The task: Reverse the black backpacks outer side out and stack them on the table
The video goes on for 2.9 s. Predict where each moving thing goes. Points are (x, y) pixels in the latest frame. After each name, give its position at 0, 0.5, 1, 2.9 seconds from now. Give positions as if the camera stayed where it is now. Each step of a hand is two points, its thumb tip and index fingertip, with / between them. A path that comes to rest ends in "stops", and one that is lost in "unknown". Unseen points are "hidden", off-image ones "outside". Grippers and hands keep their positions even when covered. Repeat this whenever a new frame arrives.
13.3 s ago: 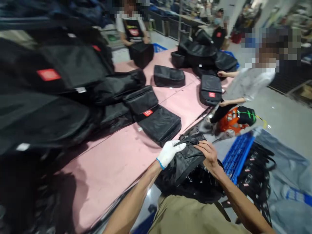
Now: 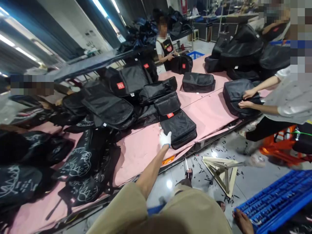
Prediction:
white and blue backpack with black lining and red label: (178, 128) (176, 134) (174, 141) (178, 132)

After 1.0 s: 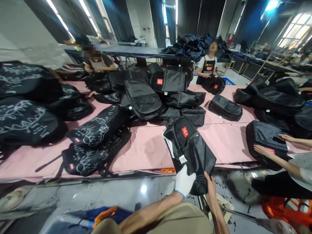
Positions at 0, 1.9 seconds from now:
white and blue backpack with black lining and red label: (190, 155) (204, 150)
right hand: (205, 172)/(204, 172) (209, 158)/(212, 150)

